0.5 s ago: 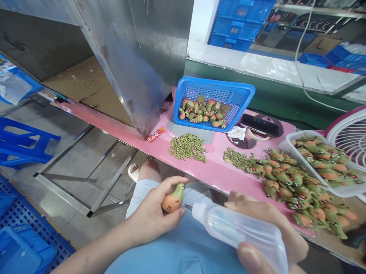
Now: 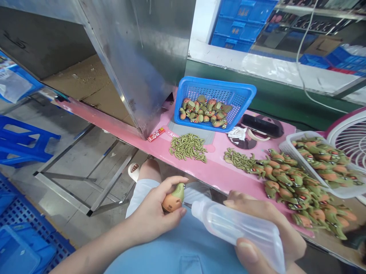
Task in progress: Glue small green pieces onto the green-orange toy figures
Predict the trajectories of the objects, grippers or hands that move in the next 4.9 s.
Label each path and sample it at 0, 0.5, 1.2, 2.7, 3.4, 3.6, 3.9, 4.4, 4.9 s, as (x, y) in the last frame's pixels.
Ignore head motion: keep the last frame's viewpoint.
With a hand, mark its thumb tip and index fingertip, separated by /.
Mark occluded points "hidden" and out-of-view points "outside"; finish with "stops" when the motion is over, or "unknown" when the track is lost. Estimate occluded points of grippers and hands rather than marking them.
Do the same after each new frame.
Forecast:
green-orange toy figure: (174, 199) (174, 198) (156, 182) (161, 193) (176, 200) (177, 202) (179, 204) (180, 205) (180, 208)
translucent glue bottle: hidden (233, 226) (235, 175) (242, 173) stops
small green toy limb: hidden hidden hidden (193, 155) (186, 212) (185, 212) (185, 213) (183, 214) (183, 216)
left hand: (181, 210)/(188, 182) (180, 206)/(187, 182) (167, 184)/(165, 169) (170, 198)/(170, 177) (180, 210)/(192, 185) (180, 211)/(192, 186) (178, 213)/(190, 189) (176, 214)/(191, 192) (176, 217)/(192, 196)

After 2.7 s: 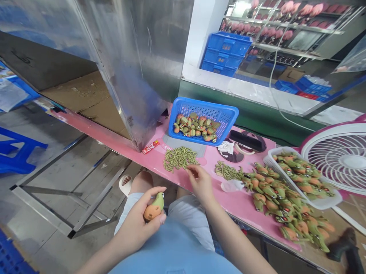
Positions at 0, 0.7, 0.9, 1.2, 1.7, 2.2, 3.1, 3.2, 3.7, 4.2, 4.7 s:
green-orange toy figure: (154, 207) (170, 215) (170, 216) (172, 219) (173, 220) (173, 223) (176, 228) (176, 228) (172, 222) (196, 262) (180, 220)
small green toy limb: (186, 168) (179, 226) (178, 226) (177, 227) (176, 229) (176, 231) (177, 236) (177, 237) (179, 233) (180, 222) (181, 210)
left hand: (163, 213)/(164, 190) (173, 226)/(185, 199) (172, 226)/(185, 200) (171, 229)/(183, 203) (168, 230)/(184, 206) (169, 233)/(185, 210) (172, 236)/(188, 213) (172, 236)/(188, 212) (168, 228)/(185, 201) (191, 269)/(206, 206) (187, 225)/(193, 191)
right hand: (187, 169)/(185, 169) (178, 234)/(182, 231) (177, 234)/(181, 233) (177, 230)/(182, 234) (177, 230)/(182, 237) (176, 233)/(182, 240) (178, 238)/(184, 250) (179, 237)/(185, 250) (202, 231)/(198, 224) (211, 225)/(206, 211) (192, 230)/(186, 211)

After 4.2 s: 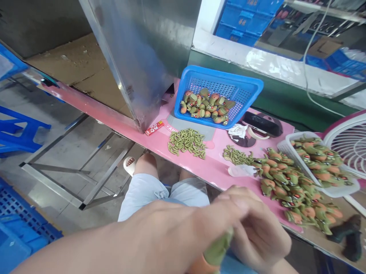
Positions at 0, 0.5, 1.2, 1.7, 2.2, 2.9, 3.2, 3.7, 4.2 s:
green-orange toy figure: (212, 255) (189, 206) (196, 194) (184, 182) (185, 182) (182, 189) stops
translucent glue bottle: (241, 170) (241, 170) (241, 170) (241, 170) (238, 174) (284, 236) (272, 254) (266, 249) (262, 247)
small green toy limb: (188, 206) (190, 195) (197, 184) (184, 171) (191, 173) (189, 178) stops
left hand: (202, 257)/(225, 194) (200, 214)/(202, 174) (192, 203)/(197, 182) (184, 188)/(178, 176) (182, 188)/(183, 172) (180, 194)/(178, 181) (180, 197)/(179, 180) stops
right hand: (224, 212)/(224, 199) (204, 218)/(197, 197) (205, 206)/(205, 189) (235, 179)/(254, 176) (232, 177)/(238, 170) (285, 254)/(274, 198) outside/(258, 219) outside/(270, 224) (266, 269)/(258, 220)

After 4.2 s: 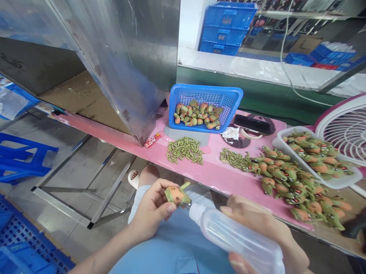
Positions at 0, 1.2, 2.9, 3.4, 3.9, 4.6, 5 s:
green-orange toy figure: (177, 196) (178, 195) hidden hidden (161, 174) (162, 178) (168, 180)
translucent glue bottle: (237, 235) (236, 230) (218, 165) stops
small green toy limb: (185, 186) (185, 186) hidden hidden (164, 165) (165, 169) (171, 171)
right hand: (237, 251)/(229, 212) (240, 240)/(229, 212) (210, 173)/(218, 158) (238, 166)/(235, 164) (233, 164)/(234, 163) (236, 167)/(236, 167) (241, 170)/(239, 171)

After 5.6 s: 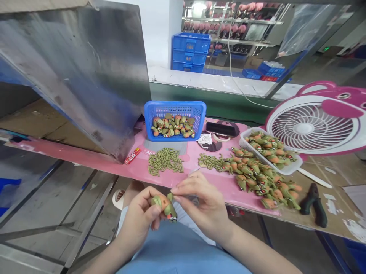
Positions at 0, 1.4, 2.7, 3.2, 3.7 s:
green-orange toy figure: (165, 206) (167, 215) (169, 197) (267, 166) hidden
left hand: (162, 207)/(162, 205) (166, 197)/(162, 211) (160, 202)/(165, 184) unknown
right hand: (174, 195)/(169, 197) (168, 197)/(169, 202) (175, 208)/(173, 196) (265, 158)/(265, 161) (203, 177)/(209, 167)

